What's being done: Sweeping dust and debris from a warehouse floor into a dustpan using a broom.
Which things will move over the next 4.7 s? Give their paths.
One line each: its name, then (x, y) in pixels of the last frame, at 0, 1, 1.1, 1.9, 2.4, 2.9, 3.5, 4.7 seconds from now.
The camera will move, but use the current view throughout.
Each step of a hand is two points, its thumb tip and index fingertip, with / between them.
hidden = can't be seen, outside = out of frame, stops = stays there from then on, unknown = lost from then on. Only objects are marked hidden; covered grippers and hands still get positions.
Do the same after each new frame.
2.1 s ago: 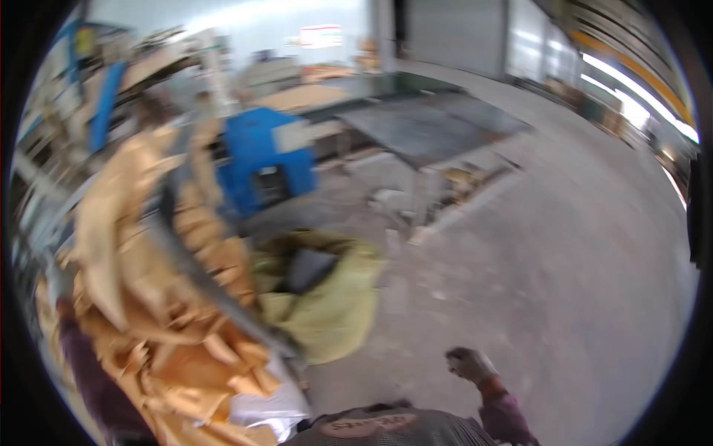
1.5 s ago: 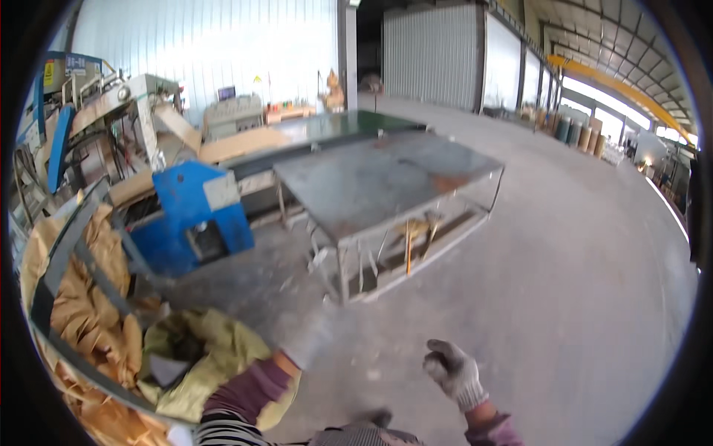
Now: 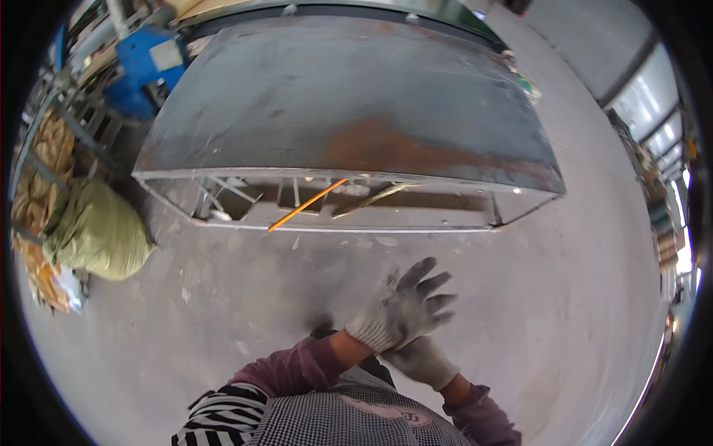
straw broom with orange handle: (317, 197) (318, 194) (321, 191) (374, 209) (399, 212) (412, 216) (412, 263) (388, 210)
metal dustpan with long handle: (299, 198) (299, 198) (299, 198) (299, 198) (299, 198) hidden hidden (279, 305)
whitish clump of debris: hidden (323, 191) (323, 191) (292, 194) (318, 188) hidden hidden hidden
left hand: (397, 271)/(439, 273) (289, 334)/(283, 327) (289, 331)/(284, 324) (303, 333)/(300, 332) (285, 301)/(284, 304) (270, 213)/(261, 213) (266, 175)/(270, 182) (220, 329)/(222, 343)
right hand: (384, 359)/(383, 355) (290, 220)/(303, 220) (293, 216)/(306, 215) (415, 233)/(419, 219) (445, 235)/(438, 222) (463, 261)/(460, 240) (421, 351)/(433, 346) (431, 241)/(424, 227)

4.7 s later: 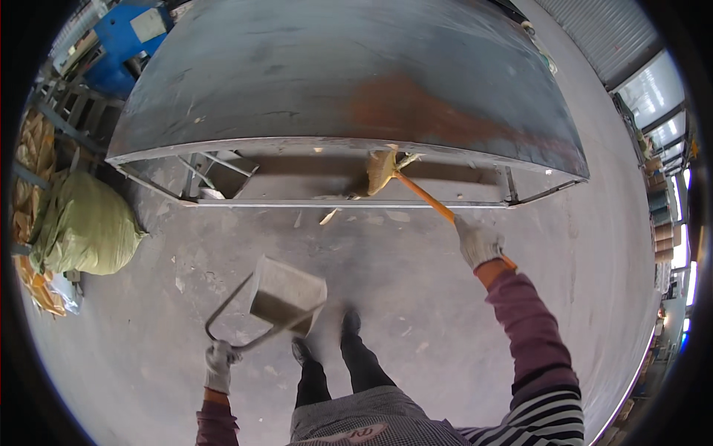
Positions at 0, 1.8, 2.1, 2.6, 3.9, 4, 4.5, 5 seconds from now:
straw broom with orange handle: (418, 190) (248, 305) (233, 345) (218, 323) (145, 354) (144, 355) (105, 371) (96, 367)
metal dustpan with long handle: (286, 297) (209, 323) (205, 326) (194, 340) (147, 389) (145, 399) (155, 435) (133, 435)
whitish clump of debris: hidden (195, 294) (179, 296) (206, 324) (159, 389) (153, 399) hidden hidden
left hand: (222, 339)/(226, 354) (198, 351)/(198, 346) (194, 350)/(196, 348) (180, 358)/(182, 353) (137, 438)/(145, 441) (139, 445)/outside outside outside
right hand: (468, 231)/(461, 214) (289, 379)/(299, 355) (275, 402)/(283, 382) (269, 398)/(279, 384) (181, 398)/(186, 403) (172, 392)/(177, 397) (116, 384)/(120, 386) (109, 387)/(111, 387)

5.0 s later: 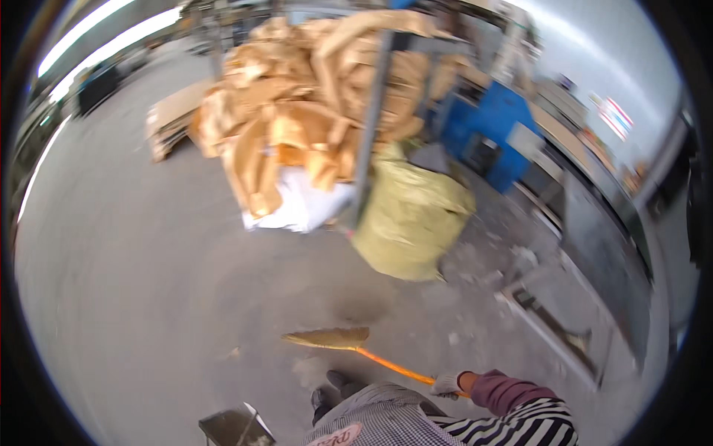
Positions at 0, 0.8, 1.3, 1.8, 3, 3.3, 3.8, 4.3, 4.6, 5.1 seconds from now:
straw broom with orange handle: (370, 356) (534, 301) (554, 222) (545, 184) (532, 184) (520, 188) (523, 179) (527, 198) (528, 195) (528, 175)
metal dustpan with long handle: (236, 429) (420, 307) (493, 253) (486, 190) (466, 183) (465, 186) (454, 193) (458, 198) (464, 190) (461, 192)
left hand: outside (439, 301)/(433, 306) (506, 224)/(502, 229) (503, 161)/(503, 159) (490, 145)/(491, 144) (492, 157)/(493, 156) (477, 157)/(476, 157) (470, 167)/(469, 166) stops
right hand: (433, 393)/(436, 393) (534, 352)/(528, 353) (550, 241)/(551, 245) (543, 199)/(540, 204) (529, 182)/(529, 185) (522, 180)/(522, 181) (529, 191)/(529, 191) (521, 186)/(521, 183) (523, 189)/(522, 187) (543, 181)/(541, 181)

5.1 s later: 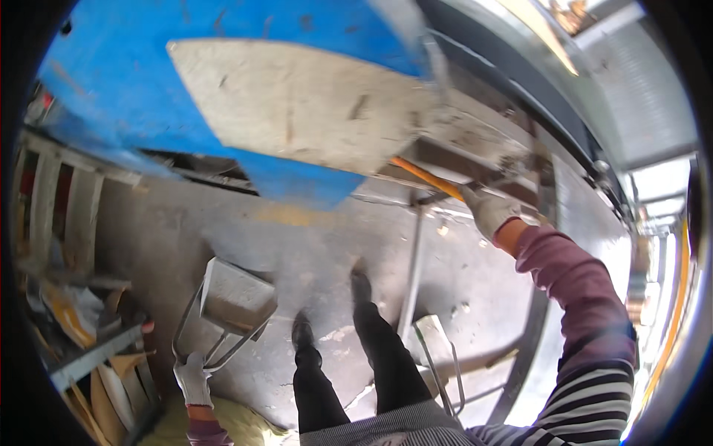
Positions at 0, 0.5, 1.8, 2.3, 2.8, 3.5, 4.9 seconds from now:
straw broom with orange handle: (418, 173) (474, 190) (432, 193) (423, 188) (425, 188) (421, 189) hidden
dark rectangular sheet scrap: (478, 161) (478, 161) (478, 161) (478, 161) (453, 181) (445, 197) hidden
left hand: (198, 352)/(198, 347) (197, 341)/(188, 337) (337, 287)/(328, 264) (357, 211)/(362, 200) (361, 215)/(356, 209) (368, 231)/(359, 222) unknown
right hand: (481, 208)/(471, 193) (503, 261)/(501, 237) (415, 270)/(431, 259) (423, 279)/(436, 264) (423, 276)/(433, 264) (418, 282)/(428, 268) (436, 440)/(440, 435)

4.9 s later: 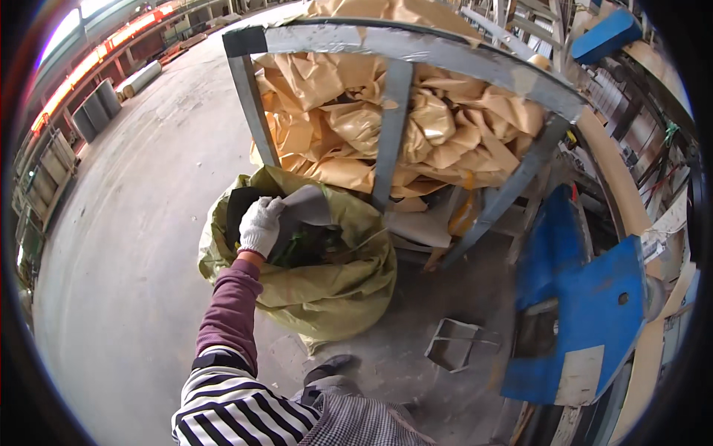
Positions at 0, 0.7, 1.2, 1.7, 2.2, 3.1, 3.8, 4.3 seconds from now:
straw broom with orange handle: hidden outside (414, 433) (420, 422) (340, 444) (196, 427) (166, 425) (142, 347)
metal dustpan with long handle: (452, 345) (452, 345) (451, 345) (449, 358) (454, 402) (259, 362) (165, 290) (128, 274)
dark rectangular sheet scrap: (245, 214) (303, 249) hidden hidden hidden (199, 309) hidden hidden
left hand: (279, 215)/(280, 206) (354, 234)/(353, 237) (482, 331)/(481, 322) (479, 355)/(474, 356) (402, 376)/(389, 376) (162, 311)/(154, 312) (106, 266)/(103, 272) (88, 265)/(88, 269)
right hand: outside outside outside outside (288, 440)/(285, 436) (161, 416)/(161, 415) (133, 416)/(138, 421) (134, 360)/(132, 364)

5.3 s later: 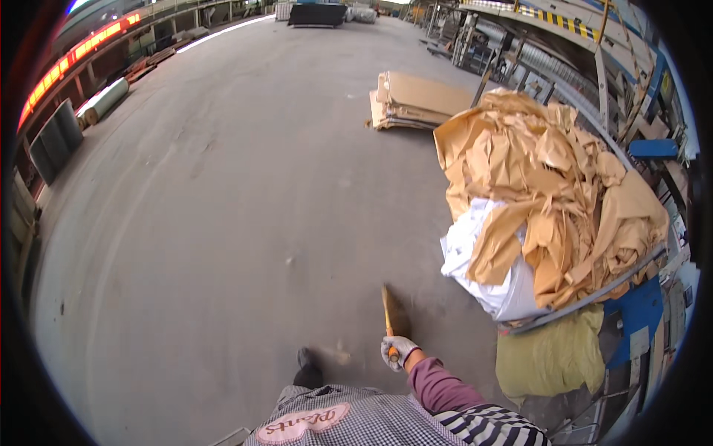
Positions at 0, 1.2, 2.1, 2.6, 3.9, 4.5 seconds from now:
straw broom with orange handle: (389, 321) (342, 140) (348, 78) (351, 68) (381, 41) (368, 44)
metal dustpan with long handle: (232, 438) hidden (260, 78) (282, 58) (357, 39) (370, 52)
small brown paper scrap: (369, 124) (369, 124) (369, 124) (366, 101) (379, 62) (383, 57)
left hand: outside (182, 151)/(181, 153) (247, 67)/(246, 70) (270, 47)/(269, 49) (352, 34)/(350, 34) (366, 48)/(366, 47)
right hand: (383, 341)/(387, 342) (343, 141)/(344, 140) (342, 80)/(343, 80) (344, 69)/(343, 69) (377, 40)/(376, 40) (360, 39)/(360, 40)

